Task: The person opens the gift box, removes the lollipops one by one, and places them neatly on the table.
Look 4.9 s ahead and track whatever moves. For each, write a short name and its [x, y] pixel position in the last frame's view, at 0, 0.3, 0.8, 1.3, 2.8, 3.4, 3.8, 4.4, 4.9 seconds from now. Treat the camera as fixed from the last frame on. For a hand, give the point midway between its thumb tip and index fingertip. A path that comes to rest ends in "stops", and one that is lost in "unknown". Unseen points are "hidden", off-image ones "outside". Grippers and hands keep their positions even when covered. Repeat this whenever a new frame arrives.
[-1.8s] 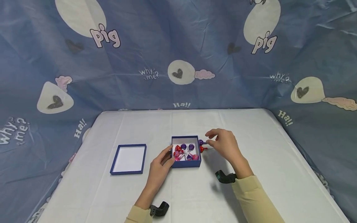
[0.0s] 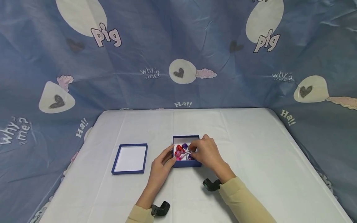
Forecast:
red lollipop: [179, 148] [178, 147] [176, 145] [177, 145] [179, 143] [181, 142] [183, 140] [189, 139] [201, 140]
right hand: [187, 152] [186, 150] [183, 146] [180, 143] [182, 139] [185, 137] [187, 135] [195, 135] [207, 135]

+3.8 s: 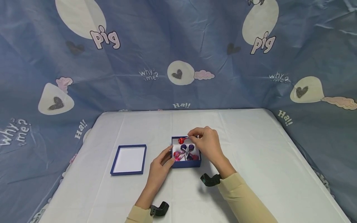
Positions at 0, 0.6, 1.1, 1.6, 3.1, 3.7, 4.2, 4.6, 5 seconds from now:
red lollipop: [181, 141] [188, 139] [199, 140] [207, 146] [204, 156] stops
right hand: [185, 136] [193, 135] [205, 135] [212, 141] [211, 156] [210, 156] [211, 156] [214, 148] [209, 146]

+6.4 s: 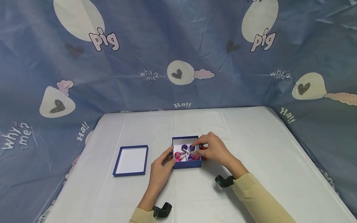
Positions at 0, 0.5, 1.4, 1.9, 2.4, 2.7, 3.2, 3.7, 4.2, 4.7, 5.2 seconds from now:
purple lollipop: [192, 147] [192, 147] hidden hidden hidden [191, 148] [192, 146] [192, 143] [194, 142] [199, 142] [204, 143]
right hand: [190, 149] [185, 153] [181, 158] [183, 160] [182, 154] [184, 149] [186, 144] [190, 139] [195, 137] [201, 137] [205, 139]

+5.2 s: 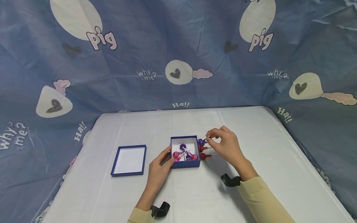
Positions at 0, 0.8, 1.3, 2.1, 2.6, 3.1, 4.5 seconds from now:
purple lollipop: [202, 143] [208, 150] [210, 157] [207, 164] stops
right hand: [203, 138] [211, 145] [213, 152] [211, 159] [213, 161] [212, 164] [215, 164]

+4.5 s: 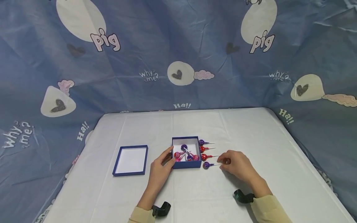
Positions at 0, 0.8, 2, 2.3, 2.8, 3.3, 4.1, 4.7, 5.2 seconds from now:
right hand: [216, 165] [209, 149] [183, 147] [182, 148] [180, 149] [181, 149] [183, 149] [187, 147] [191, 146]

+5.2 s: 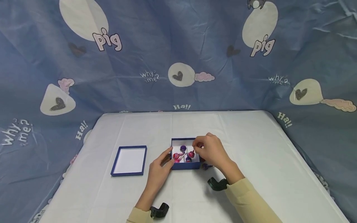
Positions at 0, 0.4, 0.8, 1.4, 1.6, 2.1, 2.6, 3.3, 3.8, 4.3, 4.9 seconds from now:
pink lollipop: [191, 154] [193, 148] [196, 143] [206, 149] [209, 152] [210, 164] [208, 173] [206, 175] stops
right hand: [191, 147] [195, 143] [200, 138] [212, 144] [215, 148] [216, 159] [215, 169] [213, 175] stops

